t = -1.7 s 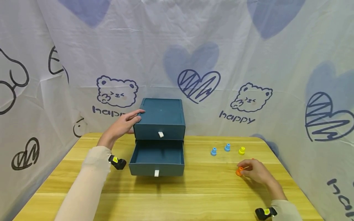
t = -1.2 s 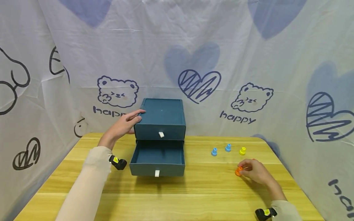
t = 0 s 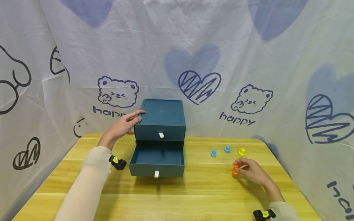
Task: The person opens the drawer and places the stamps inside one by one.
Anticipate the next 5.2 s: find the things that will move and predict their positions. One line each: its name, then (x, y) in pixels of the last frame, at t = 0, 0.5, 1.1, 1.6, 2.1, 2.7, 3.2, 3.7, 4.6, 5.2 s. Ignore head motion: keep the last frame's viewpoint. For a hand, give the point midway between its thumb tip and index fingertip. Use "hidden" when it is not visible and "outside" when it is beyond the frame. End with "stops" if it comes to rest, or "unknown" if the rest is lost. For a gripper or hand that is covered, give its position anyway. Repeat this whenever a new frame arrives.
orange stamp: (236, 169) (232, 167) (219, 158) (204, 154) (193, 152) (182, 151) (173, 152) (165, 152) (155, 154) (152, 155)
right hand: (230, 165) (225, 162) (214, 155) (200, 151) (189, 149) (179, 147) (171, 149) (163, 150) (154, 151) (151, 152)

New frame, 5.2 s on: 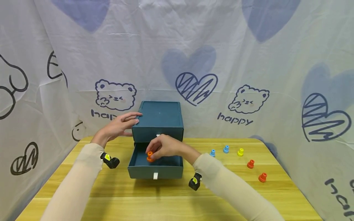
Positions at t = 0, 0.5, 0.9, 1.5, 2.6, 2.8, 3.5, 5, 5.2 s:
orange stamp: (150, 157) (141, 162) stops
right hand: (149, 153) (151, 152) (159, 150) (182, 144) (210, 147) (211, 147) (209, 150) (207, 148) (206, 145)

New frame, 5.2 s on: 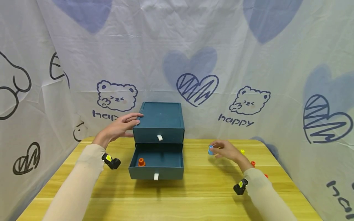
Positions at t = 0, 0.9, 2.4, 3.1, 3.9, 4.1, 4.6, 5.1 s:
blue stamp: (211, 150) (206, 148) (186, 149) (177, 151) (170, 151) (167, 152) (162, 153) (160, 153)
right hand: (207, 146) (203, 143) (183, 146) (175, 147) (168, 148) (165, 149) (160, 150) (158, 150)

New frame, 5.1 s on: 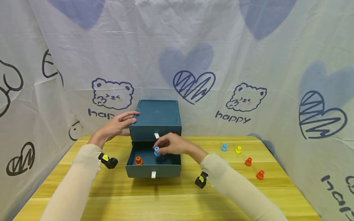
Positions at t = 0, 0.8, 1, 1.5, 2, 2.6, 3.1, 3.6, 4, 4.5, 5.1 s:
right hand: (155, 149) (153, 153) (154, 152) (159, 148) (172, 146) (190, 146) (205, 150) (215, 151) (224, 152) (236, 153) (242, 156)

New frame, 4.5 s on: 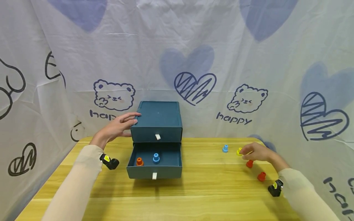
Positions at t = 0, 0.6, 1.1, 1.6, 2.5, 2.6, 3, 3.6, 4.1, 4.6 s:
red stamp: (250, 164) (250, 164) (249, 163) (248, 162) (235, 157) (234, 156) (225, 157) (214, 155) (205, 155) (196, 152)
right hand: (237, 154) (243, 158) (245, 159) (244, 158) (231, 154) (228, 154) (220, 155) (209, 153) (200, 152) (191, 149)

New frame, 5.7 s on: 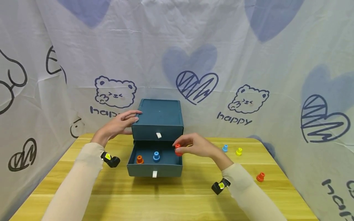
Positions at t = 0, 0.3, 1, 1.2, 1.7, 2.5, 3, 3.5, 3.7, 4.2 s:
red stamp: (179, 150) (177, 150) (172, 154) (171, 155) (166, 163) stops
right hand: (174, 147) (172, 148) (169, 152) (168, 153) (167, 153) (172, 152) (170, 158) (163, 164) (161, 170) (157, 177)

